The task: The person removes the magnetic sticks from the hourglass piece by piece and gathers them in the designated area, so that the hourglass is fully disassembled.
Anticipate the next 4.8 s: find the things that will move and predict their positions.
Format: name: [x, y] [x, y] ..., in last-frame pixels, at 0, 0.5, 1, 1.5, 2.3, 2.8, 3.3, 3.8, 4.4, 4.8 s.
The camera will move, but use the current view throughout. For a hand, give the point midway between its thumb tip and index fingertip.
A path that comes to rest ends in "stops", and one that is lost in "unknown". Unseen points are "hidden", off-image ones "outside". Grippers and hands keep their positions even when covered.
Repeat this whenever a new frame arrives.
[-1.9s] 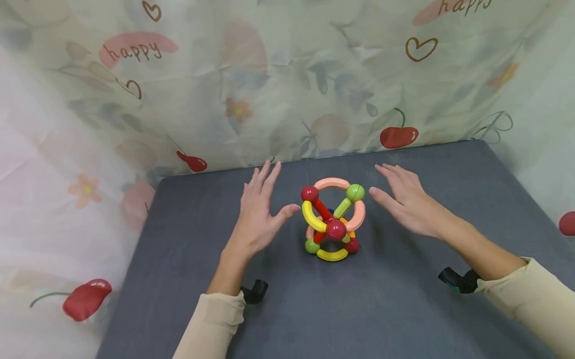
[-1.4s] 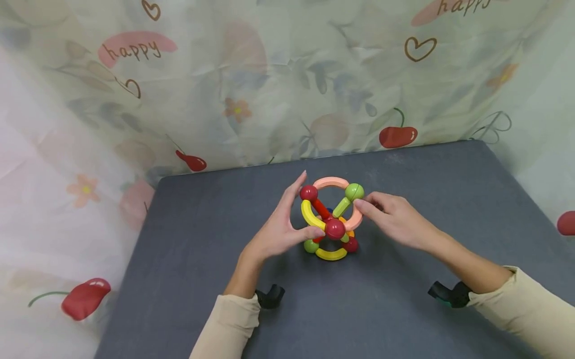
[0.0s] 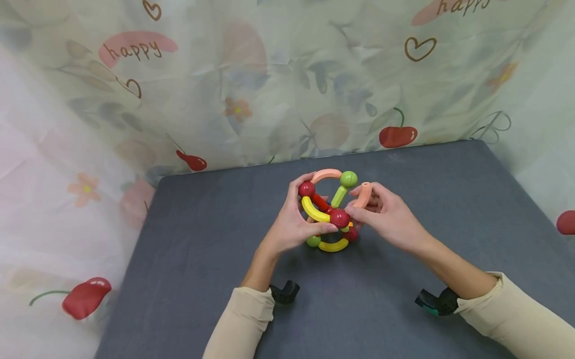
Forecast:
pink curved magnetic stick: [364, 195] [383, 187] [451, 204] [454, 207] [461, 214] stops
green magnetic ball: [349, 179] [349, 179] [349, 179] [349, 179] [350, 185] [350, 181] [362, 160] stops
right hand: [348, 205] [371, 198] [442, 204] [412, 190] [340, 183] [337, 187] [348, 161] [354, 161] [329, 169] [322, 181]

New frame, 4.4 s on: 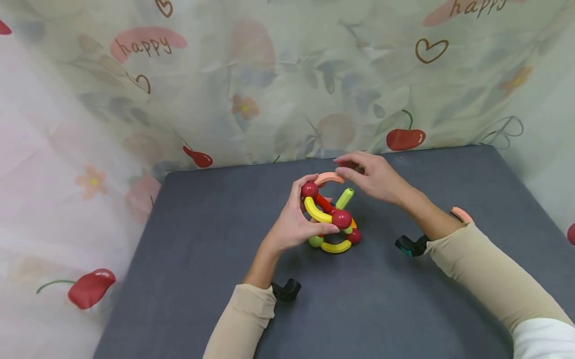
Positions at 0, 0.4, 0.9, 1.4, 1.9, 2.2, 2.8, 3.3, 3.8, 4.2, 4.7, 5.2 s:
pink curved magnetic stick: [330, 177] [330, 178] [369, 162] [444, 199] [439, 217] [440, 218] [446, 221] stops
red magnetic ball: [341, 219] [341, 219] [341, 219] [341, 219] [341, 219] [341, 219] [347, 218] [351, 209] [388, 165] stops
yellow curved magnetic stick: [315, 212] [315, 212] [315, 212] [315, 212] [315, 212] [315, 212] [315, 212] [315, 212] [315, 212] [315, 212] [315, 212] [325, 206]
left hand: [325, 199] [325, 198] [324, 201] [324, 200] [324, 200] [324, 199] [324, 196] [325, 194] [325, 194] [323, 194] [320, 193] [317, 189]
right hand: [334, 169] [327, 181] [368, 167] [436, 200] [428, 213] [390, 210] [336, 220] [335, 212] [381, 165] [380, 162] [366, 172] [330, 214]

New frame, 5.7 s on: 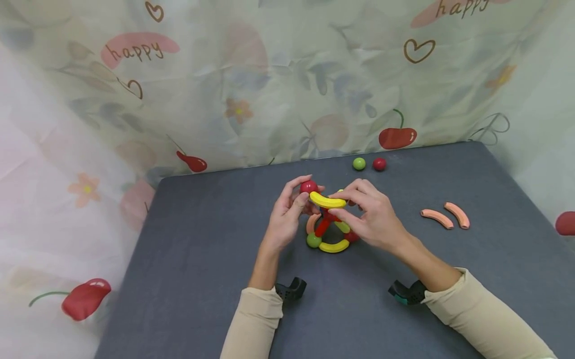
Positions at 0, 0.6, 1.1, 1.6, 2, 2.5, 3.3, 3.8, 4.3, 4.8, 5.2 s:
yellow curved magnetic stick: [327, 202] [399, 198] [413, 219] stops
red magnetic ball: [308, 187] [308, 187] [308, 187] [308, 187] [324, 190] [354, 141] [398, 163] stops
red straight magnetic stick: [326, 201] [326, 201] [326, 201] [326, 201] [326, 201] [331, 201] [328, 200] [329, 202] [318, 201] [252, 203] [218, 229]
left hand: [310, 186] [312, 189] [320, 193] [324, 193] [332, 205] [332, 203] [333, 205] [327, 198] [312, 193] [249, 204] [218, 227]
right hand: [331, 205] [395, 200] [412, 223] [382, 200] [330, 191] [348, 148] [393, 163] [350, 203] [326, 217] stops

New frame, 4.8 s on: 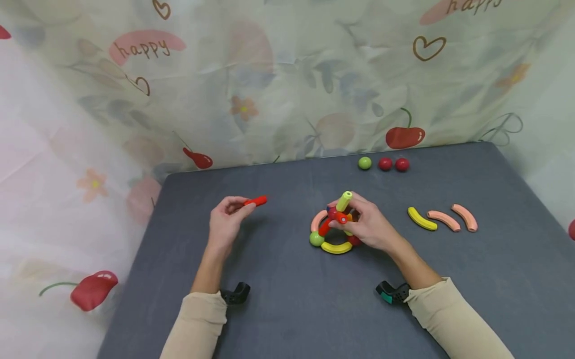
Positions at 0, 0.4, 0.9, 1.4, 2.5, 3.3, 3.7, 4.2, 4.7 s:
red straight magnetic stick: [256, 201] [223, 226] stops
red straight magnetic stick: [341, 218] [341, 218] [341, 218] [343, 217] [236, 231] [236, 239] stops
green straight magnetic stick: [344, 201] [344, 201] [344, 201] [344, 201] [344, 201] [344, 201] [348, 197] [303, 187] [239, 216]
left hand: [253, 201] [223, 224] [279, 205] [345, 215] [236, 227] [327, 189] [348, 192] [300, 183] [239, 213]

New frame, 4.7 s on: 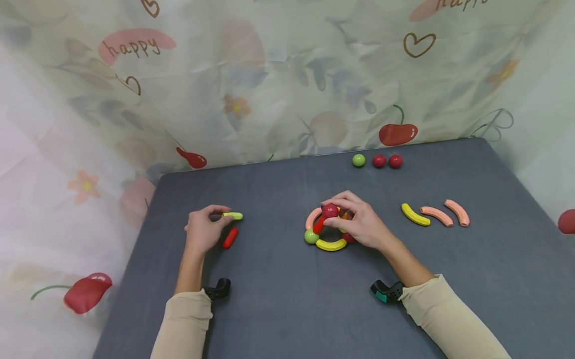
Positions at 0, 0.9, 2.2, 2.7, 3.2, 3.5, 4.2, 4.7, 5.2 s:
red magnetic ball: [330, 210] [330, 212] [333, 213] [375, 161] [371, 165] [371, 166] stops
red straight magnetic stick: [319, 224] [319, 224] [322, 223] [323, 223] [323, 224] [322, 223] [319, 225] [289, 212] [262, 226]
left hand: [234, 212] [313, 213] [324, 223] [324, 226] [323, 226] [324, 226] [321, 230] [291, 214] [264, 224]
right hand: [323, 213] [326, 213] [329, 214] [363, 167] [363, 163] [361, 162] [338, 236] [340, 235] [343, 236]

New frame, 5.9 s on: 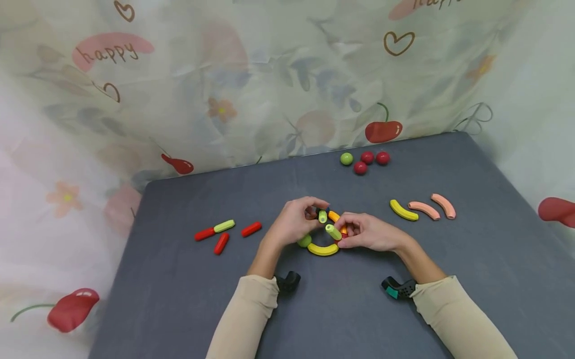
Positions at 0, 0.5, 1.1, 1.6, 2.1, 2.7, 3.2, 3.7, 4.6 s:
green straight magnetic stick: [323, 216] [298, 202] [235, 225] stops
green straight magnetic stick: [333, 231] [334, 232] [333, 232] [333, 232] [333, 232] [283, 209] [208, 241] [207, 244] [206, 249]
left hand: [324, 214] [303, 205] [240, 223] [300, 219] [333, 228] [279, 207] [209, 237] [225, 213] [310, 228]
right hand: [335, 236] [335, 236] [334, 236] [334, 236] [335, 236] [335, 236] [335, 237] [338, 230] [328, 214]

